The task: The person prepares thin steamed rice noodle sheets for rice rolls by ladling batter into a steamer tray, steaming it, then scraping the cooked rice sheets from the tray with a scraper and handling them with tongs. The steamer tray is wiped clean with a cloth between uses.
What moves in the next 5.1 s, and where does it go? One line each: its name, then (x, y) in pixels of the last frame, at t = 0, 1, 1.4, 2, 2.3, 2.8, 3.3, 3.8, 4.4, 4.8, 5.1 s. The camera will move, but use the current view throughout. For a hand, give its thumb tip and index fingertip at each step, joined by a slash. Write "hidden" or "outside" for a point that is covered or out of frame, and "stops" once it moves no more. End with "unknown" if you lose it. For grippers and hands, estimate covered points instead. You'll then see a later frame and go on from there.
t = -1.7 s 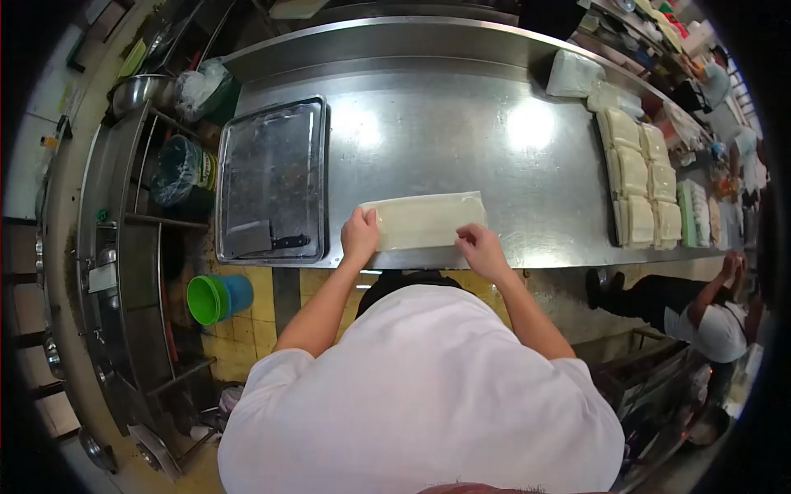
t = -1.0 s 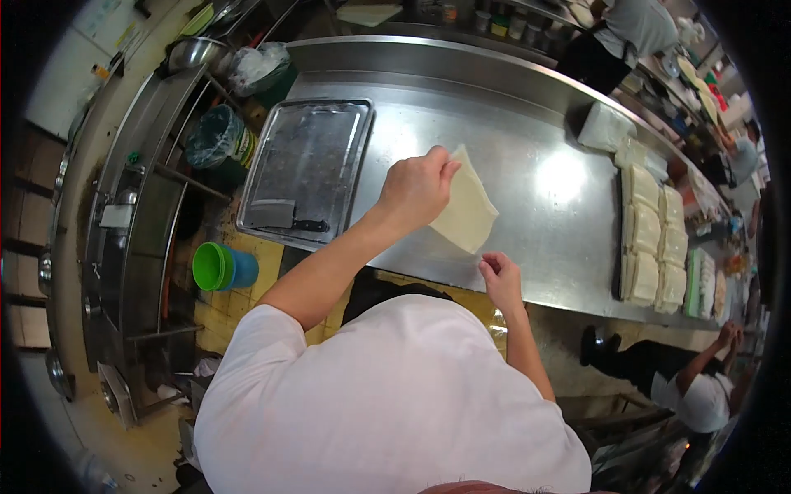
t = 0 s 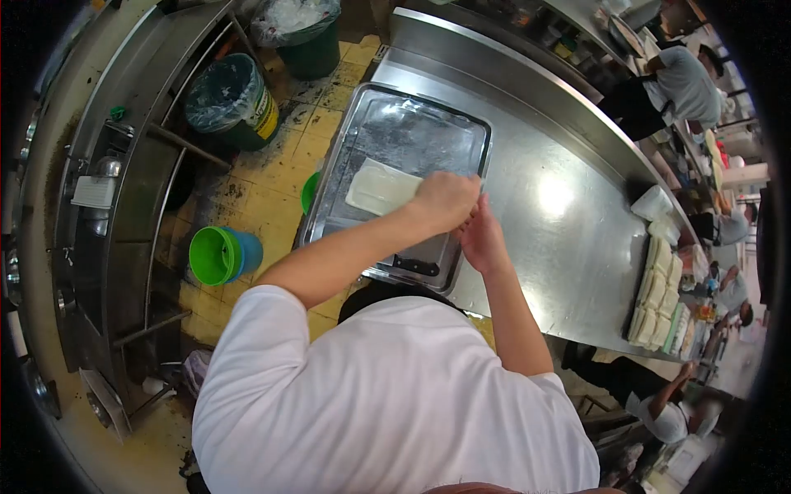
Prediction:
folded rice noodle sheet: (402, 193) (418, 204) (418, 202) (406, 190) (404, 188) (404, 188) (404, 188) (404, 188) hidden hidden hidden
long-handled metal ladle: hidden hidden hidden hidden hidden hidden hidden (536, 479) (536, 479) (529, 489) (524, 490)
left hand: (474, 195)/(466, 188) (374, 177)/(363, 177) (372, 165)/(363, 163) (353, 163)/(349, 154) (325, 171)/(317, 162) (326, 174)/(320, 168) (460, 261)/(461, 250) (526, 407)/(529, 403) (553, 437)/(553, 435) (590, 432)/(590, 430) (585, 434)/(583, 432)
right hand: (480, 193)/(453, 194) (467, 212)/(461, 206) (466, 207)/(460, 200) (473, 204)/(472, 186) (478, 238)/(488, 224) (457, 258)/(465, 253) (507, 330)/(504, 335) (522, 419)/(523, 414) outside outside outside

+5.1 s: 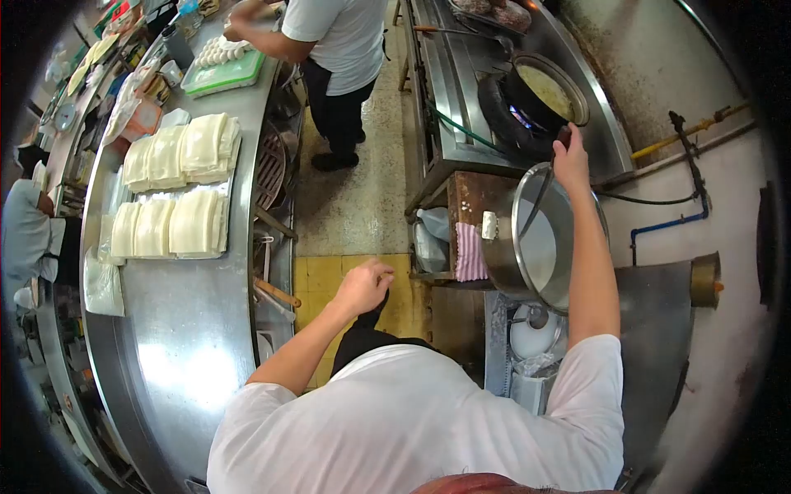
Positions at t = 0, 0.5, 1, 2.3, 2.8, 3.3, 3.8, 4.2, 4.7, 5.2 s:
long-handled metal ladle: (543, 191) (562, 258) (530, 270) (548, 261) (545, 286) (557, 273) (539, 250) (536, 260) (533, 273) (559, 285)
left hand: (389, 278)/(389, 272) (491, 280)/(499, 266) (532, 294)/(533, 272) (528, 286)/(526, 274) (529, 283)/(528, 274) (532, 284)/(532, 274) (531, 280)/(531, 271) (519, 262)/(520, 255) (531, 280)/(536, 272) (533, 282)/(534, 273)
right hand: (559, 140)/(570, 125) (623, 282)/(622, 275) (602, 345)/(609, 342) (560, 322)/(566, 310) (577, 336)/(579, 329) (582, 339)/(581, 336) (562, 326)/(560, 325) (552, 299)/(551, 287) (579, 346)/(575, 343) (584, 339)/(585, 335)

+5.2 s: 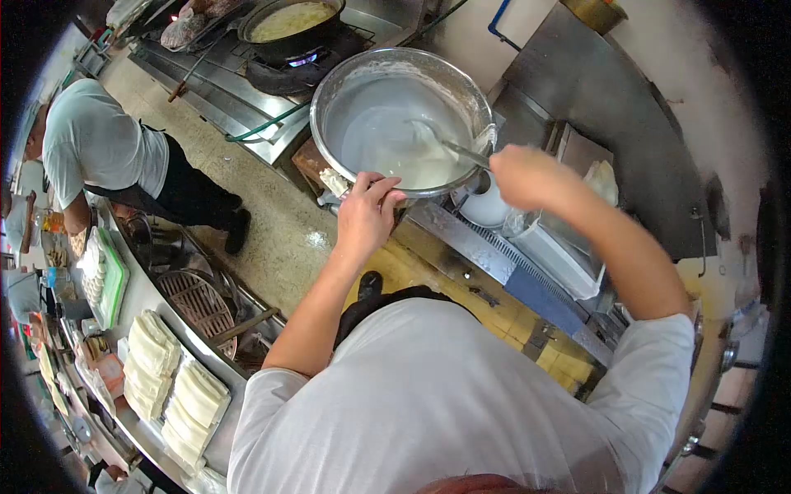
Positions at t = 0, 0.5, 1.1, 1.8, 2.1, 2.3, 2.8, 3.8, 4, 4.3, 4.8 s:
long-handled metal ladle: (454, 147) (439, 139) (437, 137) (436, 165) (445, 148) (445, 134) (443, 148) (470, 176) stops
peaked steel steamer lid: (581, 185) (581, 185) (581, 185) (581, 185) (581, 185) (581, 185) (581, 185) (581, 185) (581, 185) (581, 185) (580, 202)
left hand: (401, 193)/(396, 183) (401, 193)/(397, 183) (401, 194)/(396, 183) (402, 195)/(397, 185) (399, 195)/(396, 184) (402, 196)/(397, 185) (400, 194)/(400, 181) (553, 265)/(555, 259) (564, 276)/(568, 270) (563, 284)/(565, 278) (545, 300)/(545, 292)
right hand: (507, 184)/(508, 178) (486, 191)/(487, 179) (487, 191)/(485, 186) (476, 192)/(483, 207) (492, 219)/(489, 203) (489, 234)/(497, 212) (478, 195)/(480, 185) (632, 283)/(630, 284) (616, 299)/(617, 302) (632, 280)/(631, 285) (606, 189)/(606, 192)

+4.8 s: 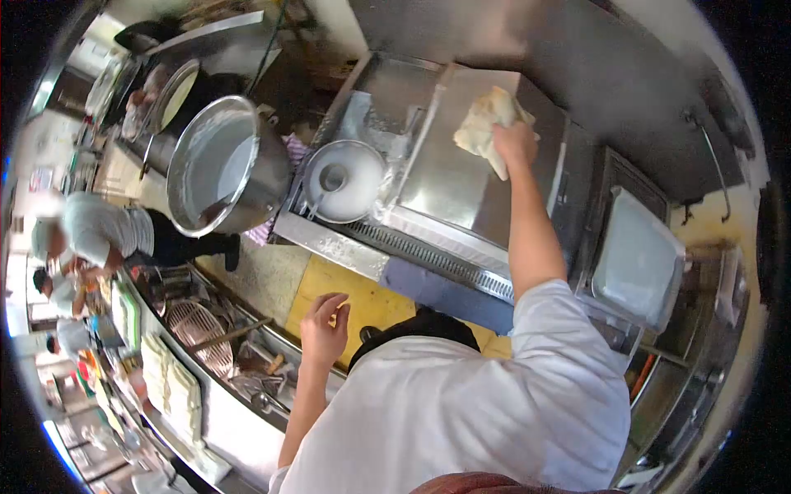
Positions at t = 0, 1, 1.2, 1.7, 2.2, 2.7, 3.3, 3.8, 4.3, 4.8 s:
peaked steel steamer lid: (484, 154) (327, 141) (163, 253) (172, 408) (235, 431) stops
stained cream towel: (492, 127) (328, 179) (163, 310) (170, 424) (228, 444) stops
left hand: (346, 307)/(345, 297) (261, 375)/(259, 368) (241, 400)/(237, 394) (250, 467)/(245, 466) (289, 492)/(286, 492) outside (268, 460)/(264, 457) (268, 405)/(267, 400) (392, 377)/(390, 362) (458, 327)/(464, 300)
right hand: (493, 124)/(507, 128) (321, 224)/(361, 198) (173, 342)/(183, 335) (171, 425)/(166, 420) (220, 444)/(218, 438) (221, 447)/(218, 440) (242, 407)/(239, 400) (319, 376)/(318, 364) (419, 364)/(420, 344) (542, 349)/(549, 328)

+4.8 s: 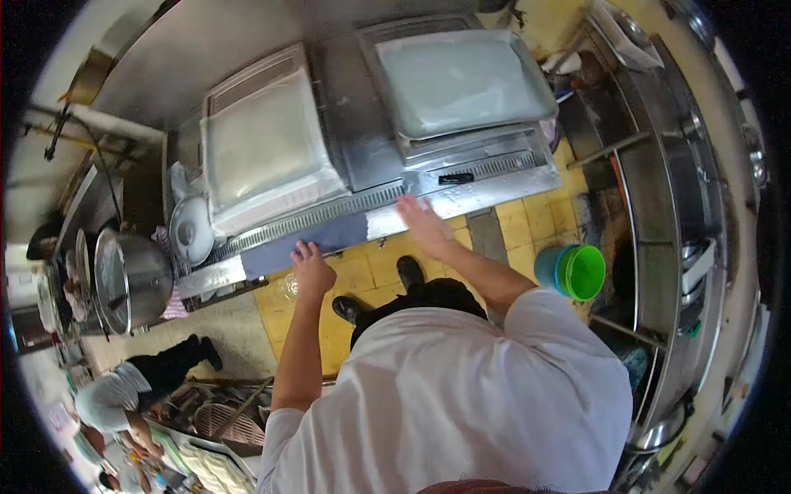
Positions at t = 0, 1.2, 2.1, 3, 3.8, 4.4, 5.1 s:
white steaming cloth: (266, 151) (266, 151) (269, 151) (229, 149) (171, 358) outside outside
flat translucent rice noodle sheet: (261, 143) (261, 143) (269, 151) (237, 156) (185, 342) outside outside
left hand: (322, 267)/(309, 242) (312, 255)/(300, 240) (189, 141)/(189, 142) (157, 150)/(156, 152) (170, 446)/(170, 443) outside outside
right hand: (419, 227)/(402, 204) (421, 123)/(418, 119) (303, 70)/(312, 64) (285, 63)/(288, 63) (92, 263)/(90, 261) outside outside

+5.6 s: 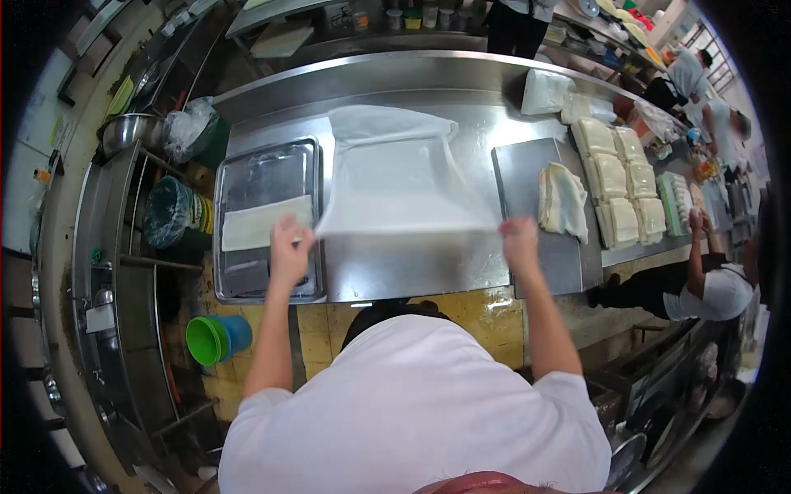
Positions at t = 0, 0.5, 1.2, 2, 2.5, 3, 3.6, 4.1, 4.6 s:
white steaming cloth: (398, 175) (404, 185) (402, 175) (399, 175) (399, 181) (400, 197) (398, 201) (410, 228) (432, 238)
left hand: (309, 236)/(305, 234) (366, 214)/(363, 203) (375, 159)/(370, 141) (351, 156)/(340, 141) (339, 129)/(335, 127) (334, 191)/(334, 185) (343, 174)/(341, 172) (349, 280)/(349, 275) (423, 283)/(427, 270)
right hand: (507, 230)/(504, 229) (482, 199)/(484, 195) (464, 111)/(472, 103) (460, 144)/(473, 135) (452, 114)/(452, 110) (479, 179)/(478, 179) (453, 179)/(447, 161) (478, 272)/(474, 255) (489, 299)/(495, 283)

